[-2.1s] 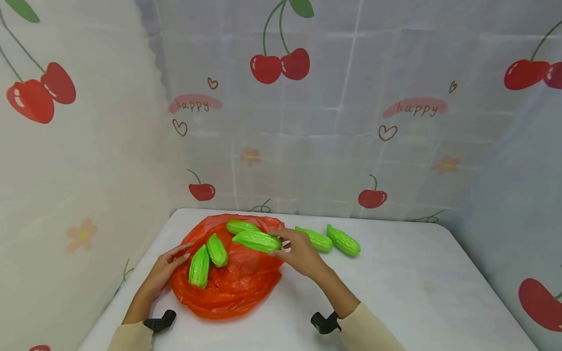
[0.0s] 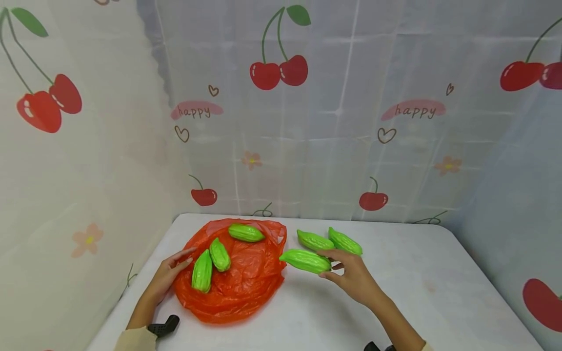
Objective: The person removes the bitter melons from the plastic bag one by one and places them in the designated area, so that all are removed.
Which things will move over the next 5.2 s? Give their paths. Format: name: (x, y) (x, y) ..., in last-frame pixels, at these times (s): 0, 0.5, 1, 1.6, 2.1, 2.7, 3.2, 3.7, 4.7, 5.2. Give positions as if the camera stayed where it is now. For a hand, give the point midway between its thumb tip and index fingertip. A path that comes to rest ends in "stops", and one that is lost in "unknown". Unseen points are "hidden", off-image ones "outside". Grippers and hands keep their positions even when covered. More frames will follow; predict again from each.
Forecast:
green bitter melon: (306, 260) (311, 256) (314, 257) (315, 258) (316, 258) (319, 260) (319, 262) (320, 265) (321, 267) (318, 275)
right hand: (321, 265) (326, 261) (328, 261) (329, 261) (331, 262) (332, 264) (332, 266) (332, 267) (335, 269) (329, 266)

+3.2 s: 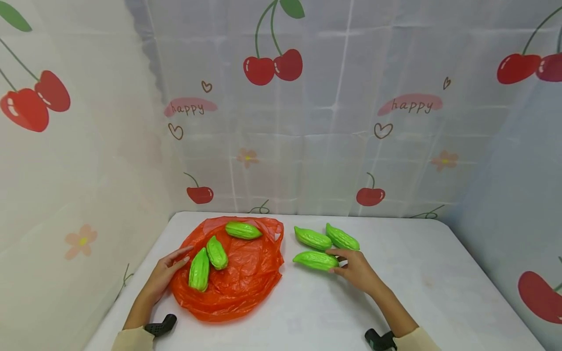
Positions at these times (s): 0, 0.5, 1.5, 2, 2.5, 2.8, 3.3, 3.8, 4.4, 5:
green bitter melon: (316, 260) (317, 263) (317, 265) (315, 274) stops
right hand: (330, 262) (330, 263) (332, 265) (327, 263) (313, 267) (297, 269) (270, 269) (242, 264) (222, 256) (220, 255)

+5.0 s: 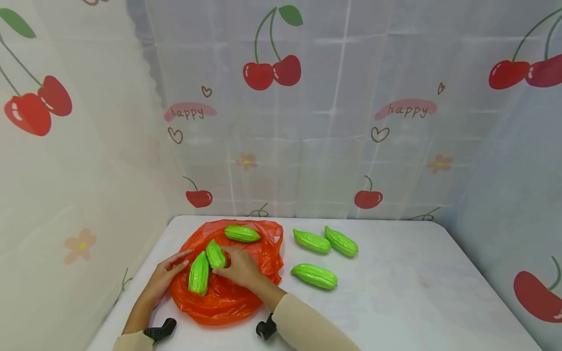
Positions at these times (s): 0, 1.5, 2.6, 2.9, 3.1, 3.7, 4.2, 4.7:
green bitter melon: (215, 255) (218, 254) (224, 253) (227, 253) (229, 253) (240, 253) (250, 251) (261, 243)
right hand: (219, 258) (223, 257) (230, 257) (233, 258) (236, 259) (247, 261) (257, 257) (269, 250)

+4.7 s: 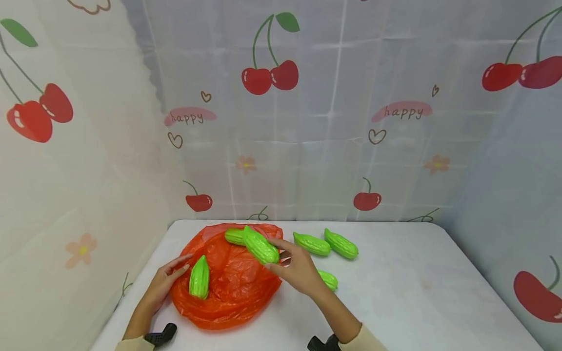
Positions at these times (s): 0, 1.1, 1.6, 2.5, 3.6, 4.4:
green bitter melon: (261, 247) (289, 229) (302, 226) (332, 222) (355, 228) (367, 237)
right hand: (269, 253) (297, 235) (310, 232) (341, 227) (364, 231) (376, 242)

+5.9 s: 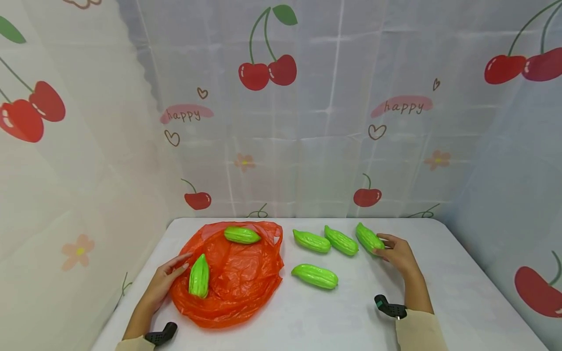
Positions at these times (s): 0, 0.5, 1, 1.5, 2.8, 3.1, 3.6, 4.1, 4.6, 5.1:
right hand: (378, 243) (382, 239) (381, 228) (369, 221) (326, 223) (314, 227) (298, 234) (274, 250) (241, 267) (219, 271)

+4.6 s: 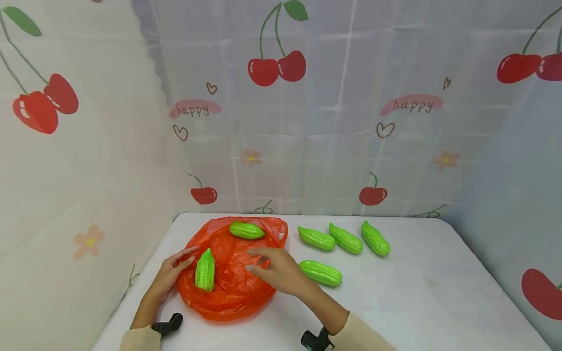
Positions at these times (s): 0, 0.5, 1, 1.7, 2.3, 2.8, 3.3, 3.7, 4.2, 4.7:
green bitter melon: (205, 270) (205, 270) (205, 270) (205, 271) (206, 270) (207, 270) (211, 262) (217, 257) (222, 255) (231, 255)
right hand: (248, 261) (225, 265) (212, 269) (206, 270) (203, 273) (206, 273) (213, 264) (219, 260) (226, 258) (236, 259)

